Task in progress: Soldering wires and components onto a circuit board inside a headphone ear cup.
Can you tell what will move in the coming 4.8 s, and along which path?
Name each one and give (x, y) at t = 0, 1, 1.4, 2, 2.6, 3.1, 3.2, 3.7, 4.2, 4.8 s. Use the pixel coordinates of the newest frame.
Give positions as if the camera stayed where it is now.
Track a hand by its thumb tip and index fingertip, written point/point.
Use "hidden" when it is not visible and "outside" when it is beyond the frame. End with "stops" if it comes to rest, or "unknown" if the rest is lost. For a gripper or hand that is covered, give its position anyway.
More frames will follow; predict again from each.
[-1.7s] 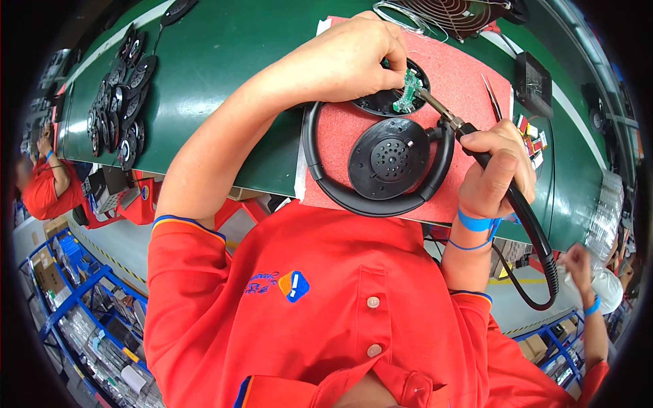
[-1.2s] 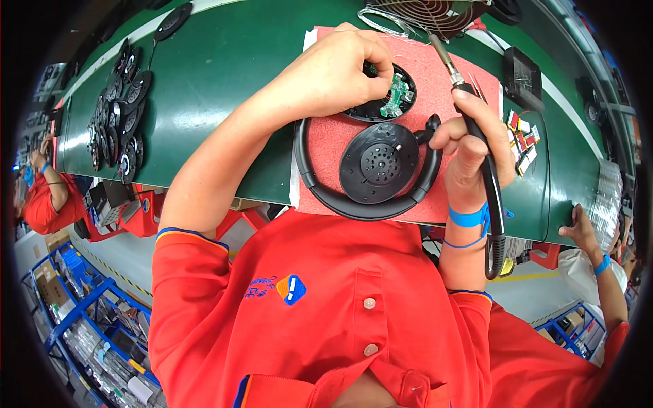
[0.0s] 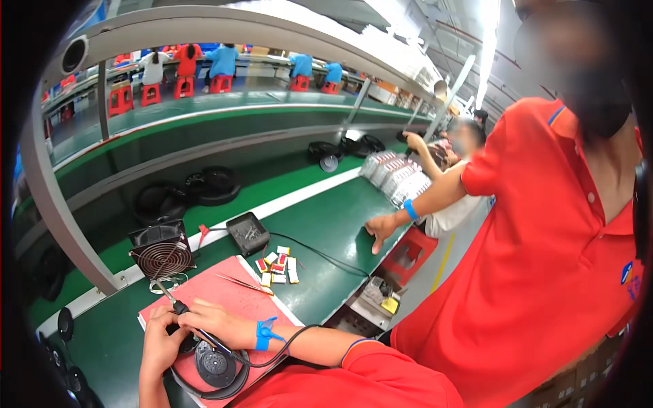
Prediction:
soldering iron: (194, 322) (222, 315) (219, 318) (217, 321) (218, 318) (219, 319) (219, 320) (218, 320) (220, 319) (319, 261)
right hand: (196, 333)/(186, 325) (223, 308)/(226, 313) (213, 314)/(219, 319) (209, 315)/(215, 320) (215, 312)/(222, 318) (212, 313)/(218, 318) (210, 316)/(216, 321) (210, 316)/(215, 321) (213, 315)/(216, 321) (301, 267)/(303, 257)

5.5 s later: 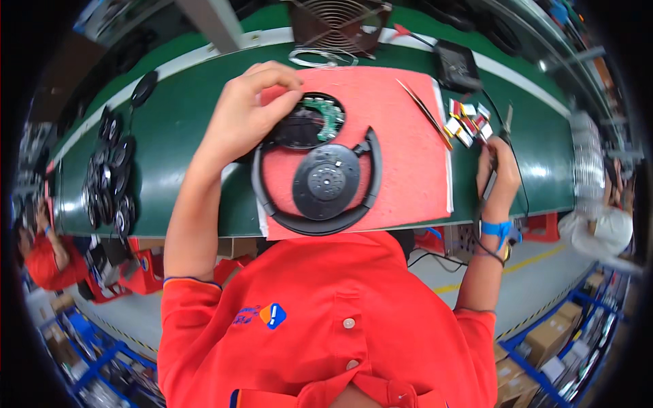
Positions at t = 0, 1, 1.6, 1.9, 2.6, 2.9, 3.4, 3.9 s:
soldering iron: (498, 155) (409, 100) (384, 90) (387, 100) (423, 99) (383, 145) (368, 146) (370, 149)
small battery with wires: hidden (339, 101) (301, 123) (313, 151) (295, 124) stops
left hand: (293, 96)/(291, 93) (348, 112)/(342, 104) (326, 119)/(329, 119) (332, 125)/(332, 128) (304, 127)/(302, 123) stops
right hand: (486, 150)/(490, 142) (379, 103)/(387, 87) (347, 122)/(358, 93) (345, 128)/(358, 105) (470, 137)/(423, 82) (409, 136)/(380, 143) (375, 132)/(367, 144) (369, 135)/(366, 146)

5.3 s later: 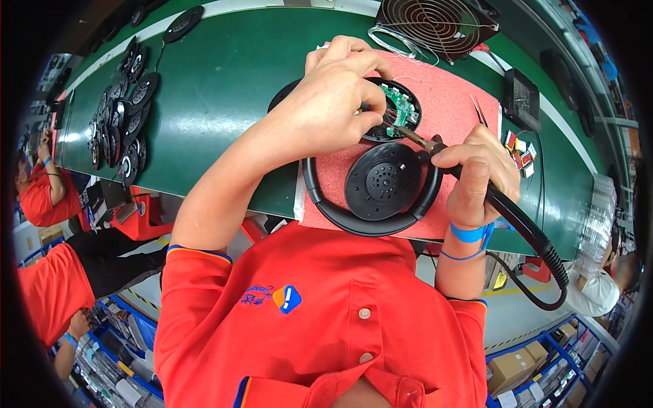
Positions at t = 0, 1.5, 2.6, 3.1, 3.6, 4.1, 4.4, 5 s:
soldering iron: hidden (563, 102) (606, 226) (499, 183) (475, 152) (454, 130) (448, 130) (460, 128)
black headphones with open ear cup: (374, 166) (387, 163) (608, 116) hidden hidden hidden hidden hidden
black headphones with open ear cup: hidden (576, 96) (580, 178) (388, 166) stops
black oval speaker plate: (286, 99) (300, 99) hidden hidden hidden hidden hidden hidden
black oval speaker plate: (183, 24) (183, 24) (183, 24) (183, 24) (183, 24) (183, 24) (184, 24) (239, 68)
small battery with wires: (361, 110) (346, 104) hidden hidden hidden hidden hidden hidden
left hand: (370, 116)/(369, 112) (307, 224)/(320, 207) (539, 166)/(558, 151) (305, 150)/(304, 151) (414, 130)/(416, 119) (173, 55)/(163, 56) (166, 50)/(163, 52) (377, 129)/(381, 123)

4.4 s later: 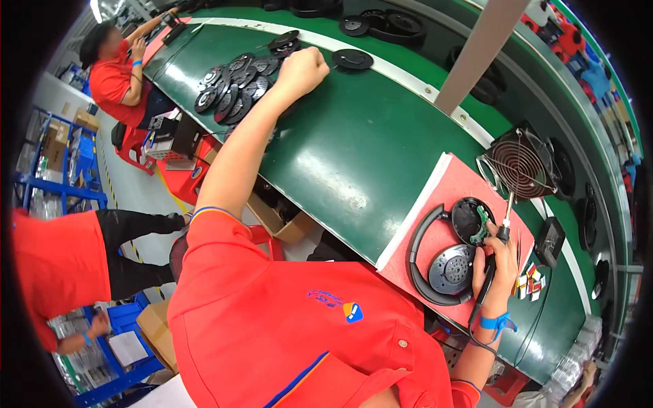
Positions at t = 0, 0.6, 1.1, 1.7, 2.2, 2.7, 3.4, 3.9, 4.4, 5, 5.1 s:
soldering iron: (497, 250) (505, 251) (520, 256) (518, 244) (509, 243) (543, 270) (507, 273) stops
black oval speaker plate: (352, 59) (395, 138) (436, 250) (438, 237) (434, 241) (432, 228) stops
left hand: (322, 67)/(317, 66) (465, 233)/(467, 230) (486, 250)/(483, 246) (489, 224)/(486, 224) (486, 231)/(486, 227) (474, 217)/(475, 213) (471, 220)/(471, 216) stops
right hand: (484, 251)/(489, 243) (486, 250)/(497, 241) (495, 253)/(509, 247) (490, 240)/(507, 232) (485, 243)/(500, 236) (535, 281)/(540, 261) (521, 272)/(502, 269) (516, 268)/(499, 267) (519, 274)/(501, 271) (515, 269)/(501, 271) (512, 268)/(501, 271)

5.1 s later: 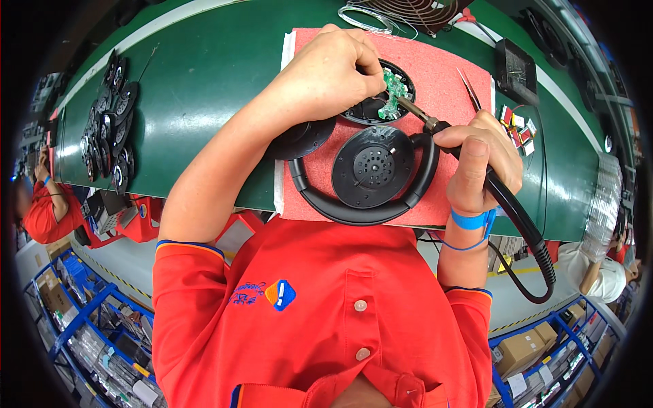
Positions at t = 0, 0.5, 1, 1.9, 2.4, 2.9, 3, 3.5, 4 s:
black oval speaker plate: (300, 134) (300, 134) (300, 134) (300, 134) (287, 127) (287, 122) stops
right hand: (460, 128)/(448, 139) (472, 134)/(447, 138) unknown

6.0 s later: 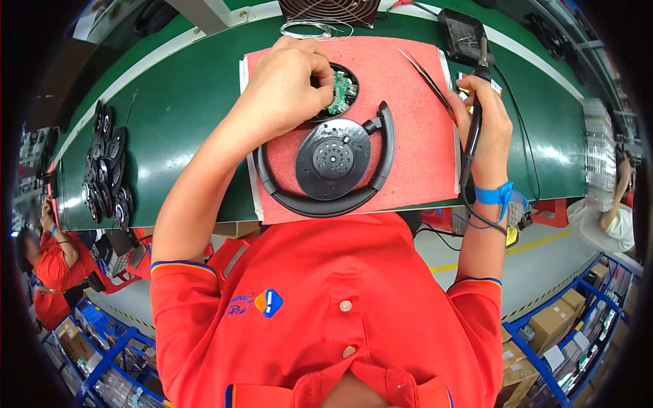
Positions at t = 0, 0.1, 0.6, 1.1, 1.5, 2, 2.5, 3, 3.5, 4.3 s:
soldering iron: (480, 92) (466, 81) (462, 91) (476, 63) (423, 41) (413, 55) (427, 85) (396, 122) (387, 122) (404, 118)
small battery with wires: hidden hidden hidden (379, 72) (345, 94) (312, 80) (305, 103) (303, 105) (299, 105) hidden
left hand: (319, 86)/(316, 85) (319, 88)/(315, 87) (322, 73)/(319, 69) (366, 96)/(364, 58) (353, 74)/(353, 64) (340, 89)/(336, 87) (306, 102)/(308, 96) (308, 107)/(307, 102) (307, 104)/(304, 100) (312, 100)/(315, 94)
right hand: (447, 95)/(462, 83) (445, 84)/(454, 72) (452, 89)/(455, 74) (422, 75)/(453, 52) (368, 65)/(400, 31) (365, 83)/(382, 59) (436, 104)/(417, 79) (422, 109)/(395, 122) (398, 104)/(383, 120) (427, 99)/(399, 112)

